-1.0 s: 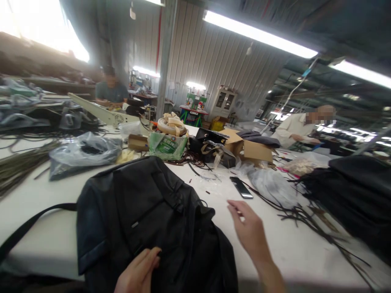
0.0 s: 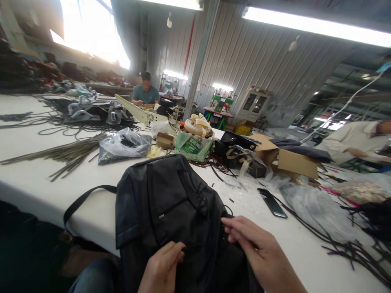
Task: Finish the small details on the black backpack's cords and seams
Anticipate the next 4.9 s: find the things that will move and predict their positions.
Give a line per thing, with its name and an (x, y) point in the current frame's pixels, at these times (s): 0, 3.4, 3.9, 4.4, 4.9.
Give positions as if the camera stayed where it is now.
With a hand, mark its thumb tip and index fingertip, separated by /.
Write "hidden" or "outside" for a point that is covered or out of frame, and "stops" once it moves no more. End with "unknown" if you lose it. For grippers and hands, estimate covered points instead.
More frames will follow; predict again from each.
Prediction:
right hand: (235, 230)/(224, 224) (199, 246)/(192, 252) (199, 248)/(192, 254) (196, 248)/(190, 255) (199, 242)/(192, 249)

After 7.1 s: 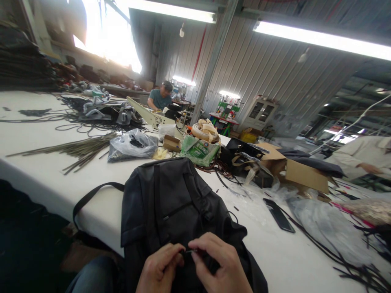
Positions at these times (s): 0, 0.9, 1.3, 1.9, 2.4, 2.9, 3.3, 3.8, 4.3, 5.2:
left hand: (179, 256)/(184, 262) (178, 256)/(185, 262) (179, 255)/(184, 265) (179, 254)/(182, 266) (180, 252)/(181, 268) (178, 252)/(181, 265) (178, 251)/(183, 262) (178, 251)/(182, 265) (175, 254)/(179, 270) (176, 253)/(180, 269)
right hand: (197, 253)/(189, 251) (191, 257)/(187, 261) (191, 255)/(186, 262) (188, 251)/(185, 260) (191, 247)/(187, 250) (196, 246)/(186, 241) (193, 252)/(179, 248) (191, 253)/(178, 250) (189, 252)/(179, 247) (189, 249)/(183, 252)

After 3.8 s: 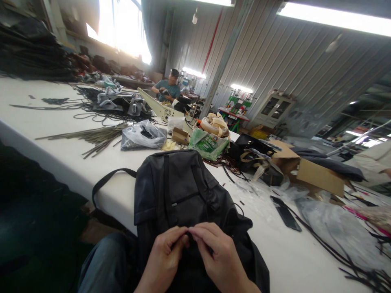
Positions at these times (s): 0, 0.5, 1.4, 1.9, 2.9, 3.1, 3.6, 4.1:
left hand: (186, 234)/(189, 247) (184, 236)/(187, 250) (185, 235)/(187, 249) (185, 235)/(187, 249) (184, 235)/(188, 246) (183, 235)/(187, 248) (184, 236)/(188, 250) (187, 236)/(191, 236)
right hand: (199, 236)/(187, 232) (197, 235)/(189, 230) (197, 232)/(192, 235) (199, 233)/(193, 236) (197, 234)/(191, 242) (196, 234)/(192, 243) (197, 236)/(191, 244) (197, 233)/(191, 238)

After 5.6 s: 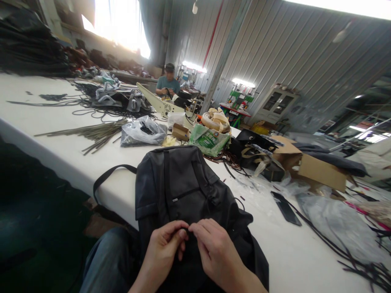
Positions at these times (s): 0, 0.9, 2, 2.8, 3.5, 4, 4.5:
black drawstring cord: (187, 232) (196, 232) (200, 233) (198, 233) (197, 234) (196, 234) (194, 234)
left hand: (188, 230)/(190, 229) (199, 233)/(196, 228) (203, 233)/(205, 232) (198, 232)/(200, 230) (199, 233)/(202, 235) (196, 232)/(199, 229) (197, 231)/(202, 238)
right hand: (200, 234)/(189, 238) (210, 235)/(201, 233) (213, 240)/(203, 224) (210, 237)/(202, 224) (208, 240)/(202, 244) (205, 236)/(200, 243) (205, 237)/(200, 245)

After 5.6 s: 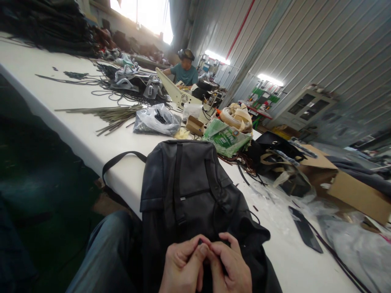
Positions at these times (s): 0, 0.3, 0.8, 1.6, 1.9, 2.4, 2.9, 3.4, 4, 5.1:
black drawstring cord: (202, 243) (201, 241) (202, 240) (206, 246) (212, 252) (216, 255) (217, 261) (232, 248) (232, 255) (221, 235)
thin metal needle tool: hidden hidden hidden (260, 237) (287, 246) (289, 257) stops
left hand: (207, 242)/(213, 250) (205, 240)/(211, 248) (207, 239)/(212, 254) (213, 249)/(213, 250) (216, 256)/(220, 261) (217, 257)/(225, 248) (221, 261)/(230, 260) (225, 245)/(232, 252) (237, 245)/(235, 258) (226, 252)/(223, 255)
right hand: (212, 247)/(207, 255) (210, 247)/(204, 252) (215, 250)/(204, 248) (262, 248)/(261, 242) (290, 250)/(291, 254) (228, 265)/(219, 253) (226, 261)/(223, 270) (252, 252)/(248, 263) (246, 203)/(240, 207) (234, 194)/(229, 199)

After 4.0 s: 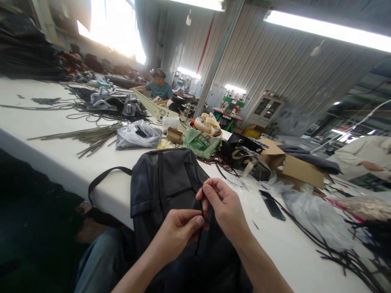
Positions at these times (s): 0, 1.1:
black drawstring cord: (201, 221) (196, 213)
left hand: (205, 215)/(207, 228) (200, 224)/(202, 231)

